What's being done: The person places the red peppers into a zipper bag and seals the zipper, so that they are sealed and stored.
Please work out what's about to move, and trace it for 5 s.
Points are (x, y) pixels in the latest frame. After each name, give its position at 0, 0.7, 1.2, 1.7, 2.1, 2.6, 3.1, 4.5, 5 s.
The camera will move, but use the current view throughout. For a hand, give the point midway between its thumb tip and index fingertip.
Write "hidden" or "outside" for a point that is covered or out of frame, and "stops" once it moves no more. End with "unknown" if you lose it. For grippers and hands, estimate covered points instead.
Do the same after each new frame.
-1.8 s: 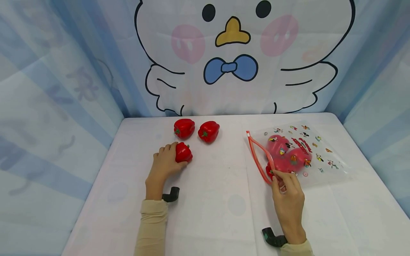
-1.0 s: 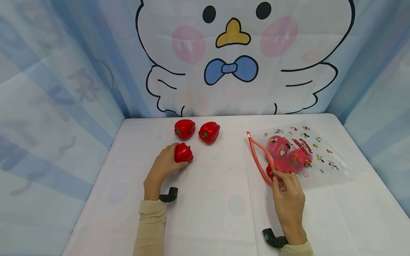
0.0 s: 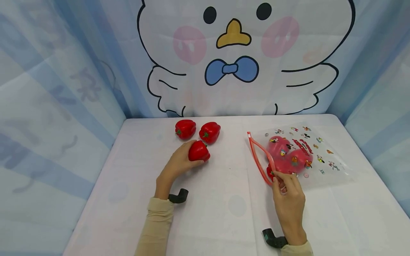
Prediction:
red bell pepper: (199, 151) (223, 155) (238, 158) (248, 158) (254, 158) (258, 156) (260, 155) (268, 154) (270, 153)
left hand: (201, 152) (224, 154) (238, 157) (249, 158) (255, 157) (258, 154) stops

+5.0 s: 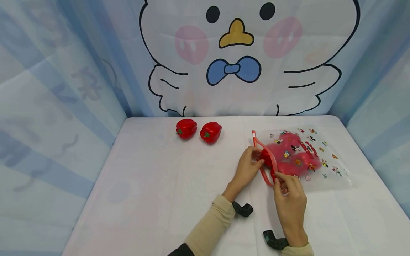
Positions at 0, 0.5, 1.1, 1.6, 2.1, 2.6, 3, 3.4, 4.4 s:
red bell pepper: (272, 154) (275, 154) (281, 154) stops
left hand: (263, 155) (264, 155) (268, 158) (261, 155) (234, 135) (215, 130) (213, 131) stops

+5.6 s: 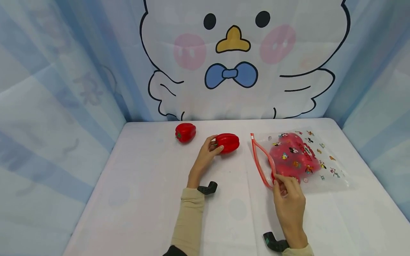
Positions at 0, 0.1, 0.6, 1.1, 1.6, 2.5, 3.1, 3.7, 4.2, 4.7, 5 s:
red bell pepper: (227, 143) (228, 143) (239, 153) (249, 157) (255, 156) (259, 156) (263, 157) (266, 158) (269, 157) (272, 154) (276, 154)
left hand: (221, 141) (222, 141) (234, 150) (243, 155) (249, 156) (258, 157) (259, 158) (259, 157) (261, 158) (263, 159) (265, 161)

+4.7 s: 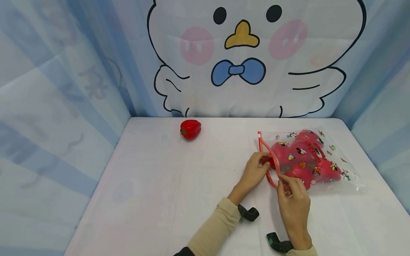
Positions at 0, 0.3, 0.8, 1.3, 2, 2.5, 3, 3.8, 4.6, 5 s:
red bell pepper: (281, 154) (284, 154) (288, 155) stops
left hand: (270, 159) (272, 161) (273, 163) (272, 162) (267, 158) (248, 143) (233, 135) (198, 117) (188, 120) (190, 123)

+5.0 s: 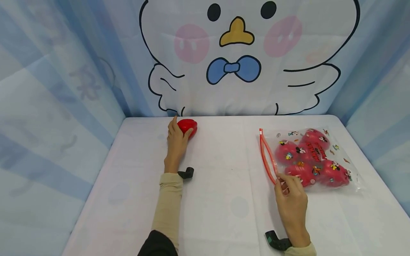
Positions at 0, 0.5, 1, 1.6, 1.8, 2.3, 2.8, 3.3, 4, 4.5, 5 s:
red bell pepper: (187, 128) (187, 128) (187, 128) (189, 128) (190, 128) (205, 130) (219, 133) (234, 139) (251, 147) (258, 151) (261, 152)

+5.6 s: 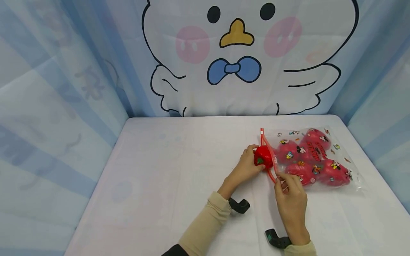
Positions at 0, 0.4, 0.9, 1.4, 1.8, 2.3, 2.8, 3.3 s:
red bell pepper: (286, 151) (286, 151) (290, 145) (293, 141) stops
red bell pepper: (264, 156) (268, 156) (272, 152) (279, 153) (280, 154) (284, 154) stops
left hand: (262, 156) (264, 157) (268, 155) (268, 154) (270, 156) (272, 156) (269, 157) (269, 148)

